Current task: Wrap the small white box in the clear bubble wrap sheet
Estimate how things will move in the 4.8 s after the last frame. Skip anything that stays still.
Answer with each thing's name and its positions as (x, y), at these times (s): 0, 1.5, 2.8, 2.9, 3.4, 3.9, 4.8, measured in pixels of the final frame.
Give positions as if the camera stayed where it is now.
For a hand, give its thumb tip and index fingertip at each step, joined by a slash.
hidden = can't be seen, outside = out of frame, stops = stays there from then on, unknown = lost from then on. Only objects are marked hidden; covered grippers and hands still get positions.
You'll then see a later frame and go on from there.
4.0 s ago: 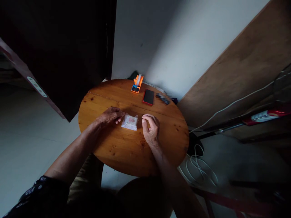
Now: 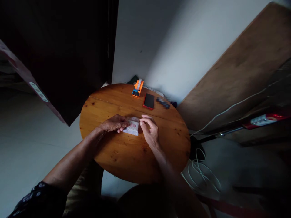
small white box with red print: (132, 126) (138, 128) (142, 121) stops
clear bubble wrap sheet: (132, 127) (139, 122) (138, 117) stops
left hand: (134, 125)/(126, 127) (138, 117)/(136, 114) (134, 106)/(129, 109) (133, 105)/(129, 105) (127, 111)/(127, 109) (127, 109)/(127, 103) (129, 105)/(129, 102)
right hand: (141, 122)/(139, 121) (151, 104)/(149, 107) (147, 112)/(146, 115) (146, 112)/(145, 115) (149, 113)/(148, 113) (151, 116)/(151, 112) (153, 116)/(153, 111)

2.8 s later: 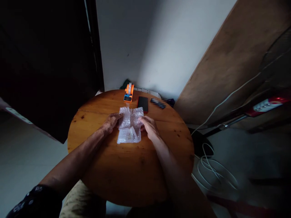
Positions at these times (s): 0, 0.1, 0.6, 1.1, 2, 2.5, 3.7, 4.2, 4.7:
small white box with red print: (129, 134) (129, 134) (129, 134) (129, 134) (129, 134) (129, 134) (131, 132) (164, 124) (165, 127)
clear bubble wrap sheet: (130, 125) (130, 126) (129, 124) (130, 125) (130, 125) (130, 126) (129, 134) stops
left hand: (124, 114)/(120, 118) (123, 113)/(119, 113) (118, 120)/(118, 118) (118, 118)/(118, 111) (119, 113)/(119, 110) (125, 119)/(124, 125) (130, 144)/(124, 119) (133, 149)/(129, 126) (133, 148)/(128, 128)
right hand: (139, 118)/(139, 121) (138, 119)/(138, 122) (142, 118)/(141, 119) (145, 121)/(145, 117) (147, 121)/(146, 115) (146, 120)/(146, 115) (130, 136)/(126, 124) (165, 128)/(164, 120) (134, 127)/(132, 120)

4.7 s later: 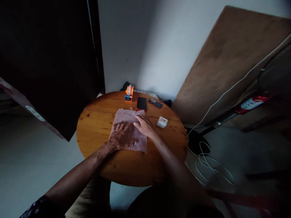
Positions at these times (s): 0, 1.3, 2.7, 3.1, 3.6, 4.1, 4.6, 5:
small white box with red print: (162, 122) (162, 122) (130, 127) stops
clear bubble wrap sheet: (130, 129) (130, 130) (129, 130) (130, 130) (130, 129) (129, 125) (131, 122) (132, 121)
left hand: (135, 141)/(130, 124) (132, 133)/(131, 122) (116, 129)/(119, 123) (118, 131)/(119, 123) (119, 130)/(120, 124) (127, 140)/(129, 133) (130, 132)/(131, 130) (129, 132)/(130, 131)
right hand: (135, 123)/(133, 117) (139, 122)/(140, 119) (133, 133)/(132, 119) (133, 133)/(130, 122) (137, 143)/(133, 130) (140, 135)/(137, 138) (136, 121)/(133, 118) (137, 125)/(134, 118)

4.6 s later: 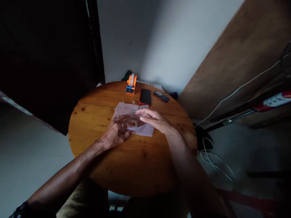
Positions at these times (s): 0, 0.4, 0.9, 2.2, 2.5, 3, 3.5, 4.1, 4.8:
small white box with red print: (132, 124) (132, 124) (133, 123) (132, 127) (130, 128) (126, 128) (124, 128) (130, 128) (134, 129)
clear bubble wrap sheet: (132, 119) (133, 119) (134, 117) (132, 122) (129, 120) (125, 121) (124, 120) (131, 119) (136, 121)
left hand: (130, 130)/(132, 128) (130, 131)/(130, 130) (131, 129)/(133, 127) (130, 124)/(131, 123) (132, 124)/(130, 122) (114, 124)/(117, 120) (118, 125)/(114, 125) (128, 129)/(133, 129) (133, 131)/(133, 130)
right hand: (139, 119)/(135, 114) (140, 123)/(137, 114) (134, 127)/(130, 119) (140, 123)/(137, 122) (134, 128)/(132, 128) (131, 130)/(126, 126) (128, 131)/(127, 128) (133, 131)/(130, 117) (140, 122)/(136, 121)

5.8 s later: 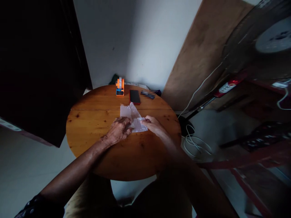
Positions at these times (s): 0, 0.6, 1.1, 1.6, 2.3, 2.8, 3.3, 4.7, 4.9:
clear bubble wrap sheet: (133, 119) (128, 118) (126, 118) (126, 118) (128, 119) (128, 117) (130, 122) (126, 122) (126, 125)
left hand: (131, 129)/(132, 125) (131, 128)/(132, 123) (128, 128)/(129, 119) (130, 124)/(127, 125) (128, 125)/(130, 122) (128, 125)/(131, 122) (127, 126)/(122, 126) (128, 124)/(126, 113) (128, 124)/(127, 116)
right hand: (141, 122)/(143, 123) (133, 119)/(133, 112) (131, 127)/(126, 118) (132, 128)/(124, 111) (136, 115)/(134, 111) (127, 119)/(129, 116) (132, 121)/(131, 121) (128, 123)/(127, 119) (128, 125)/(128, 122)

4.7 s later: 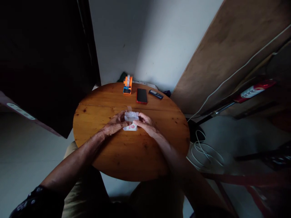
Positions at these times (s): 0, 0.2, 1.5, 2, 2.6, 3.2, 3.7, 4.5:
left hand: (132, 123)/(131, 111) (132, 123)/(132, 115) (133, 120)/(129, 110) (132, 119)/(128, 109) (131, 117)/(129, 111) (128, 118)/(127, 111) (128, 118)/(128, 113) (131, 118)/(129, 112)
right hand: (133, 121)/(132, 117) (133, 123)/(133, 121) (130, 113)/(130, 117) (132, 115)/(131, 114) (134, 115)/(130, 118) (133, 117)/(130, 118) (133, 122)/(129, 121) (132, 123)/(129, 124)

